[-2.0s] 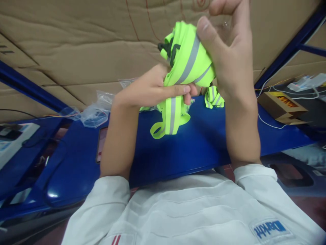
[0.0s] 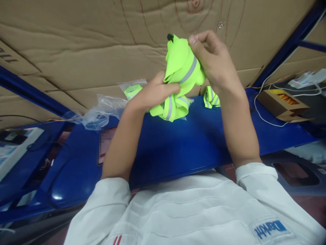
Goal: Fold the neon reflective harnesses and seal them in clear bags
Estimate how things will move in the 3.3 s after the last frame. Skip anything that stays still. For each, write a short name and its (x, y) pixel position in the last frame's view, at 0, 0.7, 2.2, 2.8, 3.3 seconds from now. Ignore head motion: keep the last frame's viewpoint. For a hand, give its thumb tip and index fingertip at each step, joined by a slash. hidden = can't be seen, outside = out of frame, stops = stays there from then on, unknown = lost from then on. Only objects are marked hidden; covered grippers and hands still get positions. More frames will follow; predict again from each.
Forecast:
neon reflective harness: (179, 76) (172, 79) (204, 52) (203, 51) (195, 68)
left hand: (178, 90)/(179, 82) (185, 86)/(185, 81) (153, 55)/(174, 66) (140, 55)/(158, 65) unknown
right hand: (189, 33)/(191, 50) (169, 78)/(165, 52) (211, 36)/(228, 5) (235, 19)/(212, 20) (211, 40)/(190, 35)

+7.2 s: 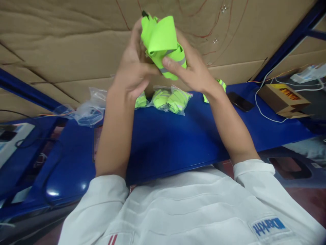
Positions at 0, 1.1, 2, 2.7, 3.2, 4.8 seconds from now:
neon reflective harness: (164, 46) (157, 24) (125, 15) (135, 21) (135, 19) hidden
left hand: (168, 59)/(155, 26) (141, 21)/(152, 7) outside (122, 6)/outside (130, 16)/outside unknown

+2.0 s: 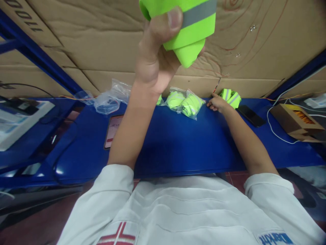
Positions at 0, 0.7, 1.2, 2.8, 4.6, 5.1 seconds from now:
neon reflective harness: (186, 26) (189, 31) (194, 30) hidden (187, 90) (221, 96)
left hand: (178, 9)/(191, 3) (181, 18)/(185, 11) (199, 29)/outside unknown
right hand: (208, 103)/(212, 95) (208, 103)/(212, 94) (208, 103)/(212, 93) (211, 100)/(209, 95) (185, 91)/(186, 84) (222, 91)/(224, 88)

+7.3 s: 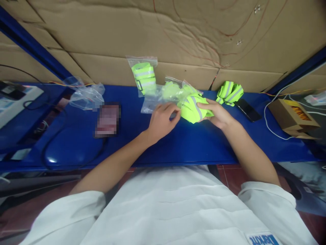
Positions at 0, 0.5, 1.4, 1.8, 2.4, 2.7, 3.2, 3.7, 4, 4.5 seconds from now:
neon reflective harness: (196, 109) (195, 116) (188, 112) (187, 116) (182, 105) (185, 111) (182, 112) (183, 108) (182, 108) (183, 116)
clear zip bag: (159, 100) (158, 112) (159, 116) (160, 118) (156, 115) (156, 119) (156, 123) (152, 125) (155, 123) (158, 130)
left hand: (178, 111)/(178, 114) (187, 131)/(185, 108) (193, 132)/(183, 94) (189, 132)/(183, 94) (189, 122)/(183, 97) (189, 135)/(180, 94) (186, 132)/(175, 99) (180, 125)/(172, 94) (178, 118)/(175, 92) (186, 125)/(179, 105)
right hand: (195, 106)/(193, 103) (198, 114)/(192, 106) (183, 109)/(188, 105) (186, 108)/(186, 108) (179, 104)/(184, 99) (185, 101)/(182, 105) (184, 106)/(186, 107) (182, 115)/(189, 105) (177, 122)/(183, 101) (179, 119)/(183, 110)

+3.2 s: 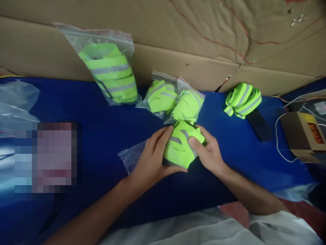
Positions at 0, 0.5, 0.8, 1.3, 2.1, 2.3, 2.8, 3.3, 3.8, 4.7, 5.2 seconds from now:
neon reflective harness: (182, 144) (185, 142) (184, 146) (185, 160) (178, 175) (180, 162) (181, 165) (176, 161) (182, 159) (177, 168) (174, 171)
clear zip bag: (144, 155) (139, 150) (141, 148) (145, 167) (147, 173) (149, 169) (150, 163) (148, 167) (156, 161) (156, 166) (152, 185)
left hand: (187, 170)/(173, 126) (179, 162)/(170, 135) (178, 159)/(175, 132) (190, 169)/(179, 137) (190, 176)/(191, 138) (190, 176)/(190, 139) (183, 170)/(188, 139) (182, 175)/(180, 133) (188, 174)/(179, 147) (173, 157)/(180, 155) (177, 159)/(179, 157)
right hand: (187, 138)/(187, 130) (184, 153)/(195, 138) (176, 164)/(186, 132) (179, 163)/(186, 150) (179, 170)/(171, 164) (184, 148)/(181, 146) (180, 150)/(184, 154) (186, 153)/(183, 150) (188, 161)/(182, 161) (188, 157)/(180, 155) (184, 163)/(178, 152)

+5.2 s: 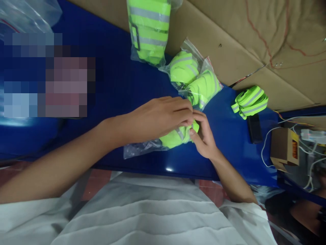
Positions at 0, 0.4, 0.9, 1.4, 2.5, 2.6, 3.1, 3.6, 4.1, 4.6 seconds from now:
neon reflective harness: (179, 135) (187, 128) (185, 133) (187, 128) (177, 128) (175, 131) (165, 144) (172, 147) (171, 142) (176, 140)
clear zip bag: (157, 140) (168, 131) (171, 132) (170, 127) (172, 128) (170, 129) (165, 138) (173, 142) (171, 137) (176, 135)
left hand: (188, 122)/(186, 125) (194, 124)/(190, 112) (194, 129)/(191, 122) (192, 134)/(191, 116) (191, 106)/(182, 109) (192, 110)/(184, 110) (196, 123)/(192, 120) (180, 124)/(184, 121) (180, 112)/(182, 120) (182, 113)/(184, 117)
right hand: (190, 131)/(187, 120) (197, 123)/(196, 112) (198, 129)/(191, 126) (193, 127)/(196, 120) (193, 131)/(193, 120) (193, 133)/(192, 125) (189, 145)/(181, 135) (198, 126)/(196, 121) (202, 129)/(202, 127) (196, 125)/(198, 116)

